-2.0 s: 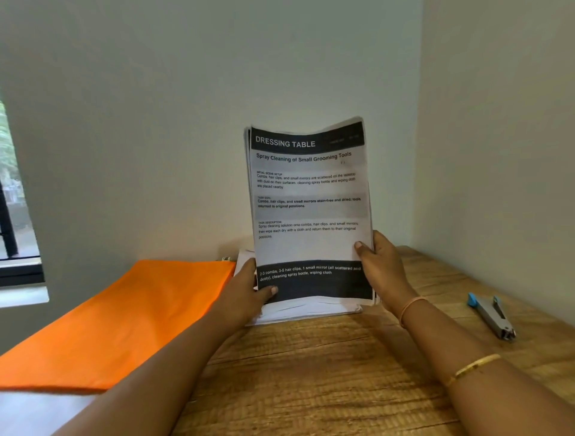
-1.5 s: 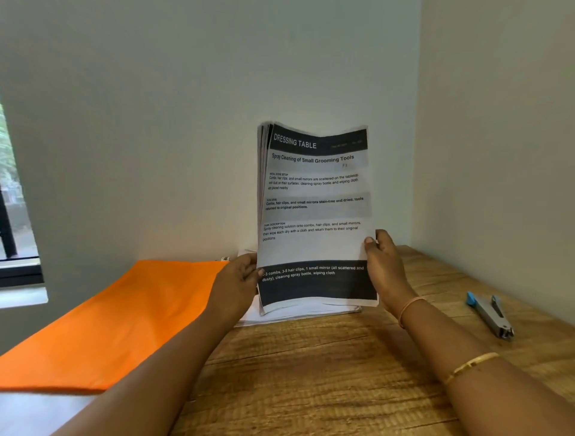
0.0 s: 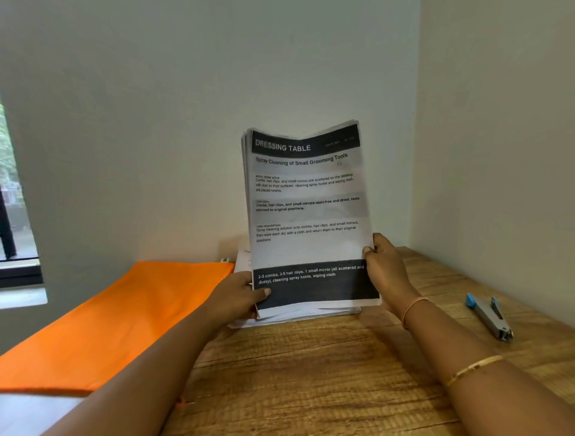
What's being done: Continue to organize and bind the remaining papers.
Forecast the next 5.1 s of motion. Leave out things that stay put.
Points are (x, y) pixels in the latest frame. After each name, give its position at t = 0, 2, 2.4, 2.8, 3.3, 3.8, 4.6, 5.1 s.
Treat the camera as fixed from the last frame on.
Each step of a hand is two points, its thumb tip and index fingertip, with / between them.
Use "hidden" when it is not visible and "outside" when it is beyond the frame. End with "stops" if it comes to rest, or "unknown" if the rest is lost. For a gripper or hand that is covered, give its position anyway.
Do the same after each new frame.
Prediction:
printed "Dressing Table" paper packet: (311, 220) (339, 288) (335, 291) (314, 270) (279, 262) (287, 267) (301, 271) (304, 277)
silver stapler with blue tip: (490, 316) (490, 316) (490, 316) (490, 316) (490, 316) (490, 316) (490, 316) (428, 295)
left hand: (269, 289)/(270, 281) (250, 323)/(255, 298) (252, 313)/(261, 304) (262, 290)/(264, 288) (251, 287)/(251, 285) (268, 289)/(268, 285) (267, 289)/(269, 283) (280, 291)/(274, 295)

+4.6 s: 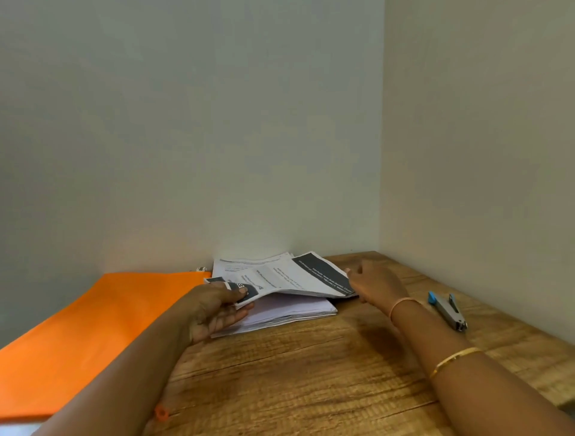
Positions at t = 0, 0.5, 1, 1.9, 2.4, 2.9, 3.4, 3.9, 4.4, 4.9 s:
printed "Dressing Table" paper packet: (280, 277) (284, 283) (278, 281) (289, 276) (292, 277) (291, 276) (293, 276) (291, 278) (290, 278) (280, 282)
silver stapler with blue tip: (447, 311) (396, 294) (347, 278) (275, 304) (266, 302) (267, 300) (266, 305) (261, 311) (266, 308) (338, 295)
left hand: (247, 297)/(250, 290) (261, 298)/(254, 302) (258, 295)/(259, 289) (254, 289)/(252, 285) (252, 286)/(250, 284) (254, 284)/(254, 287) (262, 276)/(260, 286) (260, 281)/(255, 284) (245, 286)/(253, 293) (251, 304)/(241, 290)
right hand: (348, 268)/(355, 275) (407, 333)/(421, 312) (346, 275)/(339, 272) (267, 295)/(260, 298) (261, 289)/(255, 288) (262, 292)/(261, 289) (265, 294)/(262, 292) (265, 300)/(252, 274) (264, 298)/(268, 280) (342, 295)/(345, 276)

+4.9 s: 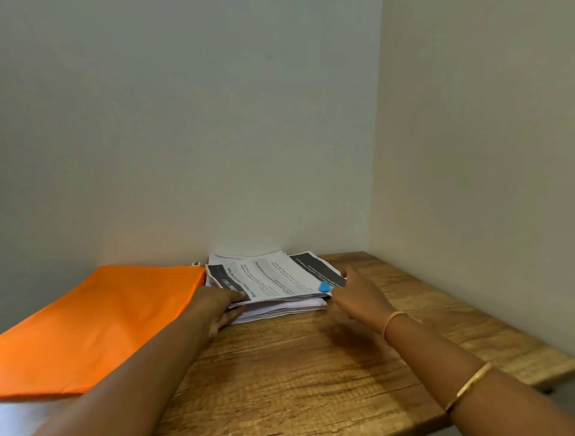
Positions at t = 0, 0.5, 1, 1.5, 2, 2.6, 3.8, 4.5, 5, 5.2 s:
printed "Dressing Table" paper packet: (274, 277) (280, 275) (267, 276) (255, 269) (253, 285) (260, 285) (281, 227) (235, 220) (266, 235) (271, 216)
stack of white papers: (274, 309) (274, 309) (274, 309) (274, 309) (274, 309) (274, 309) (232, 214) hidden hidden hidden
silver stapler with blue tip: (329, 290) (397, 295) (416, 302) stops
left hand: (246, 297)/(237, 284) (240, 285)/(231, 273) (237, 278)/(230, 275) (206, 268)/(206, 267) (201, 271)/(202, 275) (218, 279)/(200, 265) (263, 230)/(242, 222) (217, 227)/(216, 230) (194, 250)/(188, 239) (211, 254)/(208, 236)
right hand: (332, 290)/(336, 273) (401, 299)/(399, 285) (324, 292)/(314, 273) (303, 260)/(296, 263) (294, 272)/(302, 273) (297, 282)/(304, 276) (316, 217)/(317, 213) (303, 232)/(306, 243) (321, 233)/(318, 224) (325, 218)/(323, 208)

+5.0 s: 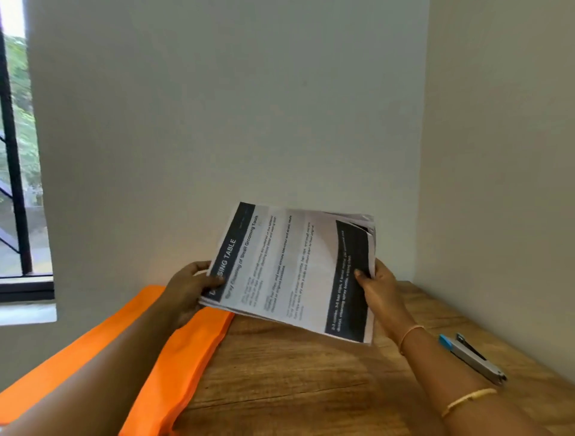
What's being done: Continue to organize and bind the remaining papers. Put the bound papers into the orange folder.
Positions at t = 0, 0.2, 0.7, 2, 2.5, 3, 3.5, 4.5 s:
printed "Dressing Table" paper packet: (295, 271) (299, 253) (302, 282) (311, 342) (320, 336) stops
orange zip folder: (135, 355) (135, 355) (135, 355) (135, 355) (135, 355) (135, 350) (127, 353) (72, 337)
left hand: (224, 281)/(220, 269) (240, 286)/(238, 268) (236, 293)/(220, 290) (263, 339)/(259, 333) (174, 333)/(186, 314) (180, 373)/(171, 347) (176, 385)/(173, 351) (161, 292)/(174, 262)
right hand: (356, 268)/(353, 258) (360, 253)/(358, 242) (365, 275)/(357, 273) (363, 339)/(366, 318) (202, 368)/(221, 375) (170, 425)/(185, 416) (187, 385)/(203, 379) (213, 288)/(224, 296)

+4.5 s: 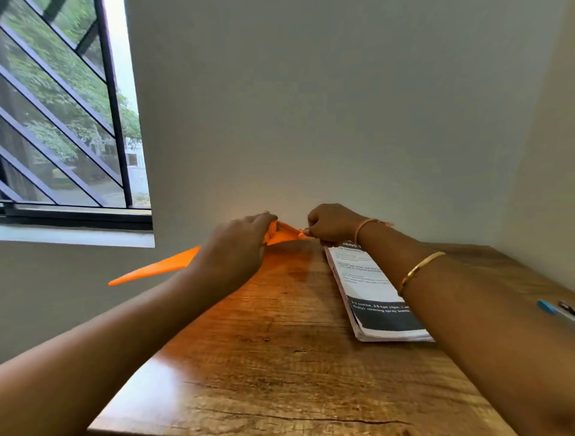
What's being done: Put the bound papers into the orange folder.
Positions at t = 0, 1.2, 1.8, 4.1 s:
printed "Dressing Table" paper packet: (373, 292) (373, 292) (373, 292) (406, 264)
orange zip folder: (193, 255) (228, 281) (232, 286) (259, 289)
left hand: (271, 223)/(280, 198) (280, 376)/(290, 334) (306, 299)/(299, 296) (271, 269)/(277, 267)
right hand: (303, 229)/(315, 236) (302, 256)/(302, 252) (392, 242)/(393, 239) (427, 271)/(416, 266)

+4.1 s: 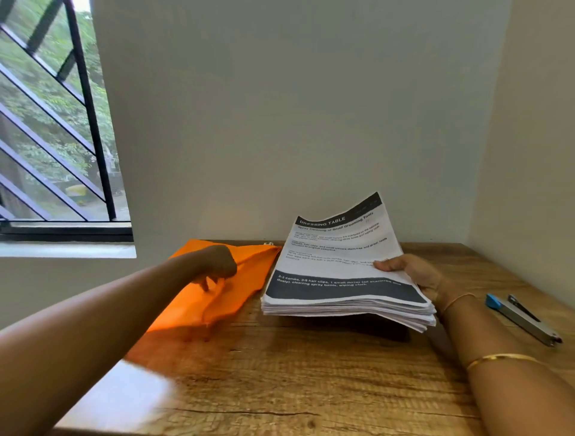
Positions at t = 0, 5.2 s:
orange zip folder: (211, 292) (260, 312)
left hand: (227, 273)/(232, 271) (200, 268)/(211, 263)

